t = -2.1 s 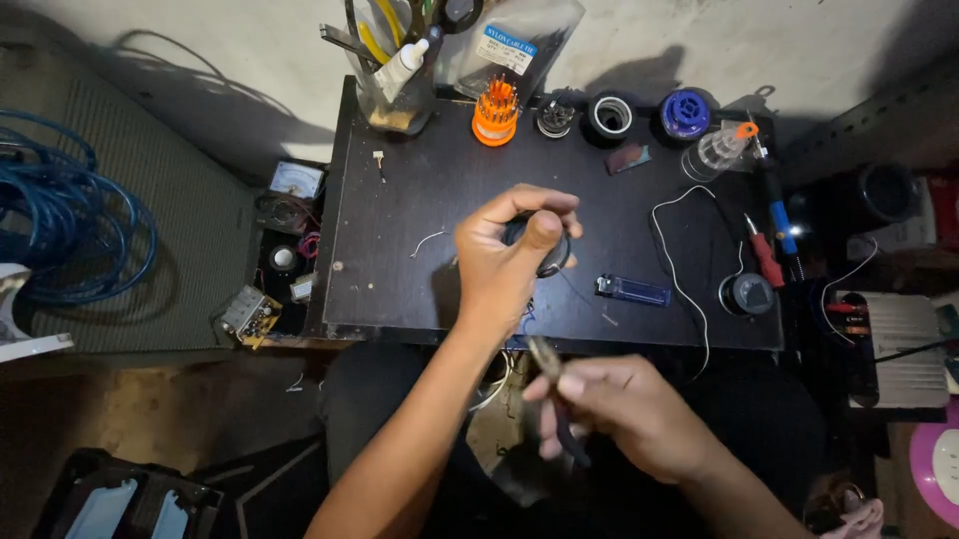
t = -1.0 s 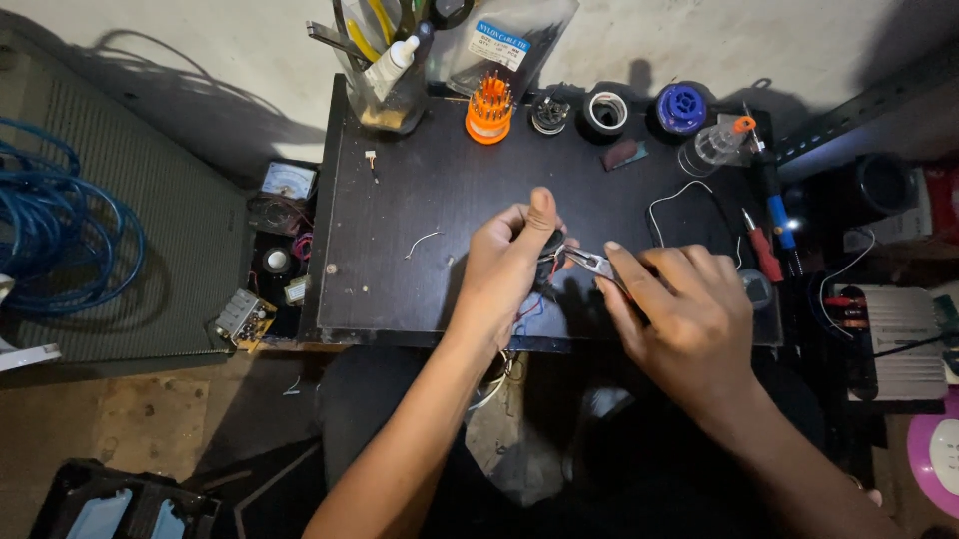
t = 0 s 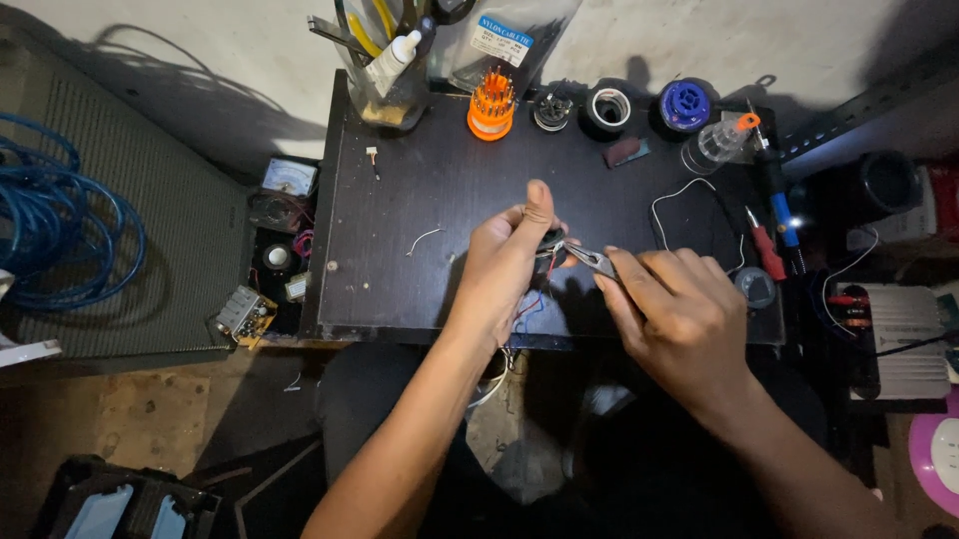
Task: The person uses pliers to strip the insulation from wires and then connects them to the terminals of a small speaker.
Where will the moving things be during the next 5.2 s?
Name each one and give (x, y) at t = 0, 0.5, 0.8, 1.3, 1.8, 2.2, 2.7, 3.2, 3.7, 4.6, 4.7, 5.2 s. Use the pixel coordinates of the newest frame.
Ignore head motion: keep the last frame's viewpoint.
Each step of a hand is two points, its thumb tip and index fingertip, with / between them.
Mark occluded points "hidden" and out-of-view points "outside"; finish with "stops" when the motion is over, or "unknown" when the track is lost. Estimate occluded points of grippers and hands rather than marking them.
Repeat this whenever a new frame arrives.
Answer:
small round black speaker with wires: (545, 250) (548, 247) (552, 244) (566, 250) (565, 264) (552, 275) (547, 253) (546, 247) (553, 250) (558, 254) (563, 251) (574, 250)
needle-nose pliers with black and red handles: (619, 277) (626, 293) (629, 296) (628, 310) (610, 349) (604, 371) (612, 375) (709, 329) (640, 274) (679, 276) (682, 279) (666, 264)
left hand: (538, 183)/(559, 232) (566, 190)/(574, 221) (580, 202)/(581, 206) (587, 212)/(605, 210) (556, 259)/(585, 245) (546, 288)/(575, 256) (532, 272)/(600, 210) (535, 238)/(593, 196) (560, 230)/(591, 198) (571, 206)/(599, 201) (571, 252)/(597, 198) (585, 251)/(605, 201)
right hand: (601, 274)/(609, 256) (595, 290)/(603, 275) (616, 297)/(606, 303) (629, 309)/(630, 348) (620, 347)/(589, 373) (610, 365)/(580, 389) (622, 354)/(572, 380) (638, 308)/(676, 300) (605, 255)/(615, 254) (657, 263)/(657, 237) (658, 265)/(670, 250) (638, 257)/(646, 241)

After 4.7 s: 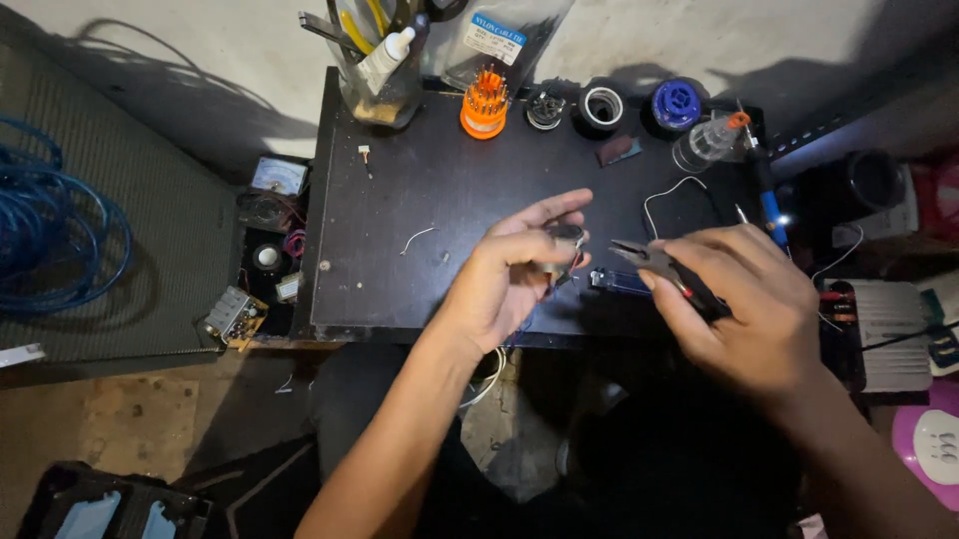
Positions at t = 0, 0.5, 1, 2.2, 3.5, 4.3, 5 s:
small round black speaker with wires: (556, 250) (567, 250) (567, 250) (574, 246) (569, 248) (546, 272) (531, 260)
needle-nose pliers with black and red handles: (674, 277) (658, 262) (646, 249) (660, 263) (657, 275) (623, 333) (633, 319)
left hand: (564, 251)/(589, 197) (579, 250)/(597, 200) (583, 246)/(601, 201) (587, 227)/(613, 208) (580, 243)/(606, 192) (506, 204)/(604, 234) (476, 191)/(579, 207)
right hand: (650, 264)/(663, 248) (630, 255)/(639, 239) (631, 249)/(638, 232) (654, 261)/(656, 236) (646, 278)/(651, 258) (604, 342)/(581, 324) (615, 331)/(615, 296)

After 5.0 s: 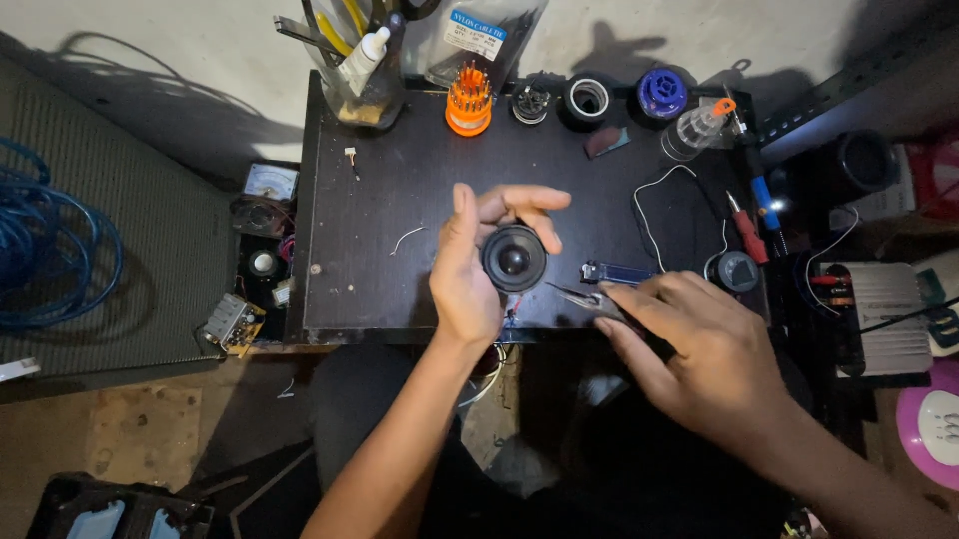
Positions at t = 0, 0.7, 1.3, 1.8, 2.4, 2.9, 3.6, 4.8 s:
needle-nose pliers with black and red handles: (622, 313) (626, 308) (612, 310) (649, 301) (637, 283) (610, 290) (604, 296) (605, 313)
right hand: (605, 326)/(604, 290) (602, 312)/(609, 283) (588, 312)/(598, 283) (636, 320)/(608, 310) (627, 294)/(588, 272) (588, 298)/(597, 270) (584, 305)/(589, 272) (580, 302)/(584, 338)

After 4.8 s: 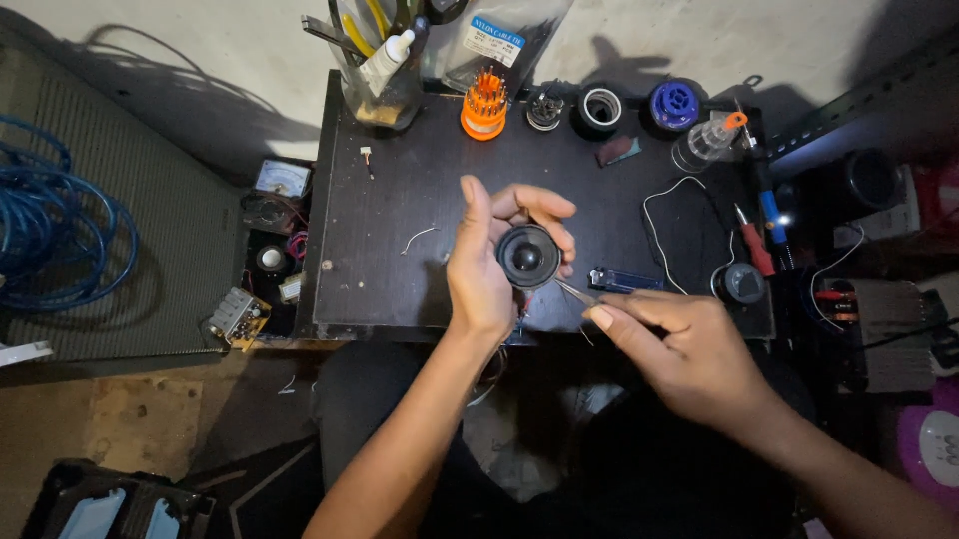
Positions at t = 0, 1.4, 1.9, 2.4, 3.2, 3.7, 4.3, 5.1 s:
small round black speaker with wires: (527, 256) (542, 262) (556, 245) (557, 226) (578, 223) (575, 226) (547, 225) (526, 217)
needle-nose pliers with black and red handles: (614, 316) (612, 313) (629, 280) (641, 268) (650, 273) (644, 279) (622, 294) (612, 298)
left hand: (459, 181)/(569, 205) (561, 229)/(592, 200) (557, 224)/(592, 179) (580, 225)/(576, 148) (594, 244)/(607, 151) (588, 242)/(607, 151) (527, 235)/(565, 139) (493, 205)/(535, 134)
right hand: (590, 305)/(592, 341) (592, 314)/(587, 312) (615, 282)/(632, 264) (630, 274)/(640, 252) (634, 274)/(615, 292) (634, 266)/(618, 307) (607, 275)/(591, 314) (606, 295)/(581, 325)

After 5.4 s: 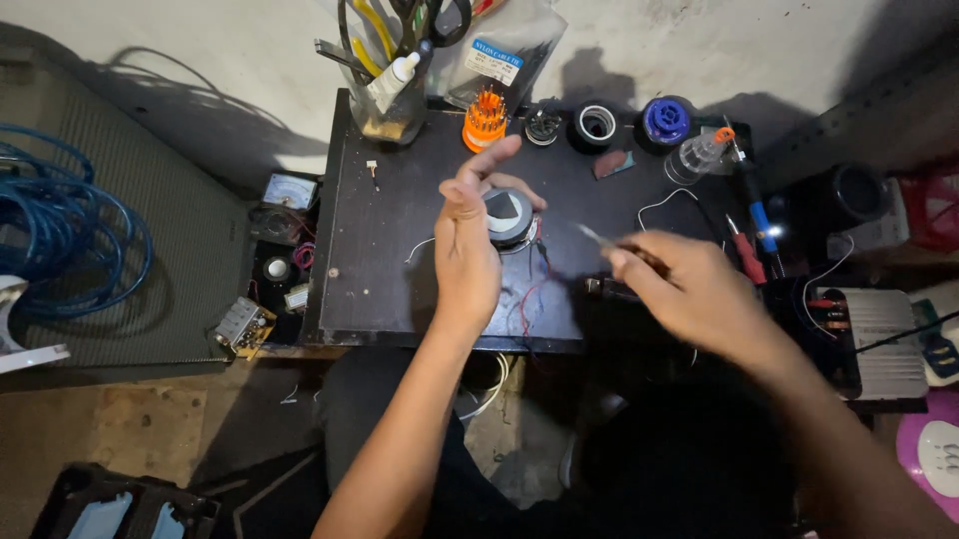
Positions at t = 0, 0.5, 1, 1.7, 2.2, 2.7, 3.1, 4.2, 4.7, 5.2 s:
small round black speaker with wires: (508, 220) (502, 224) (519, 224) (539, 223) (544, 225) (544, 231) (540, 229) (535, 231) stops
needle-nose pliers with black and red handles: (629, 256) (581, 230) hidden hidden hidden hidden hidden (593, 231) stops
left hand: (443, 184)/(516, 146) (424, 173)/(525, 148) (447, 173)/(532, 167) (486, 172)/(552, 167) (493, 174)/(558, 168) (477, 175)/(564, 175) (468, 178)/(565, 165) (482, 202)/(553, 161) (500, 194)/(540, 158) (512, 194)/(541, 162)
right hand: (611, 265)/(605, 256) (566, 236)/(570, 222) (557, 254)/(552, 235) (570, 231)/(573, 229) (582, 224)/(583, 222) (583, 227)/(587, 235) (582, 238)/(588, 241) (567, 265)/(568, 260) (570, 241)/(567, 229) (567, 229)/(559, 232)

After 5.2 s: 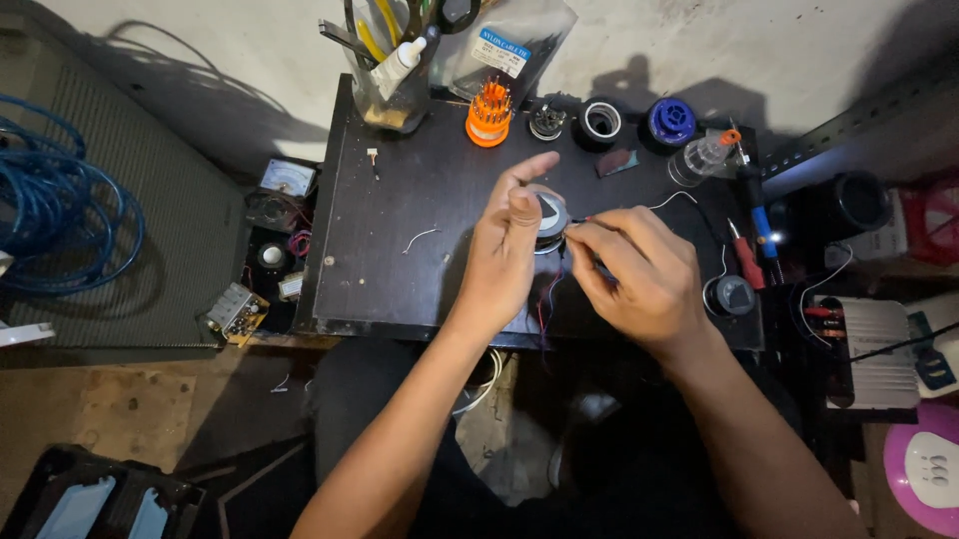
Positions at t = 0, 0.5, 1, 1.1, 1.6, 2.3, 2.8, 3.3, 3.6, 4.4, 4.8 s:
small round black speaker with wires: (541, 220) (546, 213) (541, 216) (538, 216) (542, 220) (557, 229) (539, 219) (545, 225) (561, 228) (522, 213) (516, 212)
left hand: (523, 188)/(553, 158) (569, 215)/(560, 152) (524, 184)/(560, 168) (509, 182)/(558, 177) (511, 181)/(563, 182) (534, 212)/(585, 189) (496, 175)/(552, 170) (497, 179)/(552, 166) (569, 223)/(596, 180) (454, 170)/(529, 157) (443, 168)/(519, 150)
right hand: (577, 227)/(568, 230) (582, 228)/(578, 226) (570, 239)/(567, 229) (567, 239)/(564, 232) (574, 234)/(567, 239) (576, 243)/(571, 238) (564, 238)/(564, 223) (574, 236)/(571, 244) (581, 245)/(574, 241) (561, 238)/(558, 234) (588, 224)/(583, 230)

